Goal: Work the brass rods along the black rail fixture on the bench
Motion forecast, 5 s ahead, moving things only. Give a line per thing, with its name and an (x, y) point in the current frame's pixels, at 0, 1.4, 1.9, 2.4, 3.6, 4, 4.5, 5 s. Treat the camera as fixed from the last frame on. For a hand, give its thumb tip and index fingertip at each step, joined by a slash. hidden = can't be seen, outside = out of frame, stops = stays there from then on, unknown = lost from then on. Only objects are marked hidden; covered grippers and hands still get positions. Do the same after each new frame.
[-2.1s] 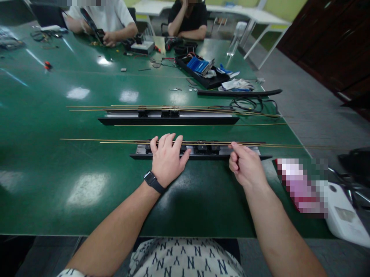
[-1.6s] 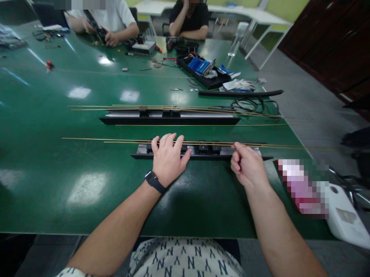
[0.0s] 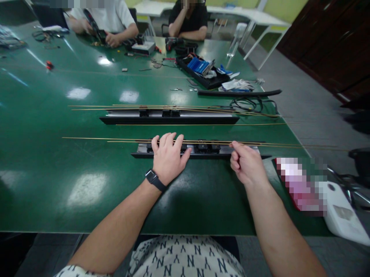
thin brass rod: (217, 143) (222, 144) (223, 144) (227, 143) (231, 144) (230, 145) (234, 144) (234, 144)

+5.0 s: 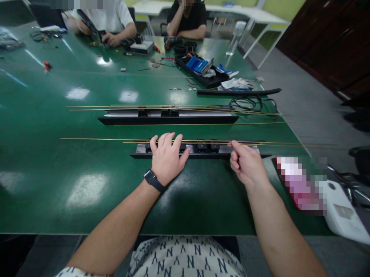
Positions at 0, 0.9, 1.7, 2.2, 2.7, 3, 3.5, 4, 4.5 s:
thin brass rod: (234, 143) (237, 143) (241, 144) (240, 144) (243, 144) (244, 144) (246, 144) stops

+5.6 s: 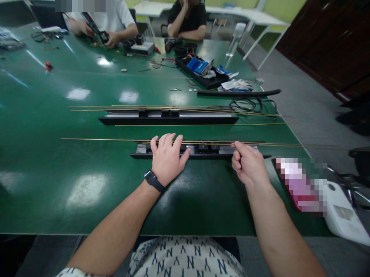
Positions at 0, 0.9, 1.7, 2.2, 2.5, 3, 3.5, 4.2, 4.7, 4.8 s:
thin brass rod: (250, 145) (251, 145) (253, 145) (255, 145) (256, 145) (257, 145) (258, 145) (260, 145) stops

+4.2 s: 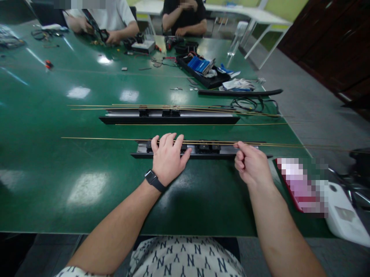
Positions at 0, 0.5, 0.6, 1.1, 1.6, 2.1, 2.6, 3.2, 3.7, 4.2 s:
thin brass rod: (262, 145) (264, 145) (264, 145) (265, 145) (267, 145) (268, 146) (269, 145) (270, 145) stops

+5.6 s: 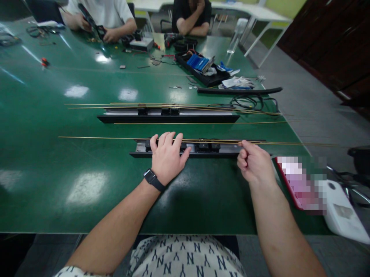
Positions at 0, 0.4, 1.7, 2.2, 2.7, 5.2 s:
thin brass rod: (280, 144) (281, 143) (288, 143) (291, 143) hidden (303, 145)
right hand: (240, 140)/(242, 144) (243, 140)/(244, 144) (252, 141)/(253, 144) (256, 141)/(257, 144) unknown

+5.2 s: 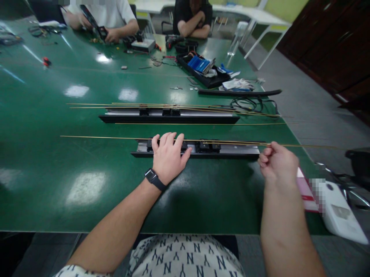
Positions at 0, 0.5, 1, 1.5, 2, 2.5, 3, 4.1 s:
thin brass rod: (302, 146) (311, 147) (305, 150) (229, 122) (194, 123) (185, 124) (194, 124) (194, 124)
right hand: (269, 145)/(272, 145) (278, 146)/(283, 148) (282, 143)/(290, 143) (208, 120)/(207, 119) (170, 115)/(165, 111) (156, 113)/(153, 111) (183, 125)/(184, 129) (236, 140)/(232, 141)

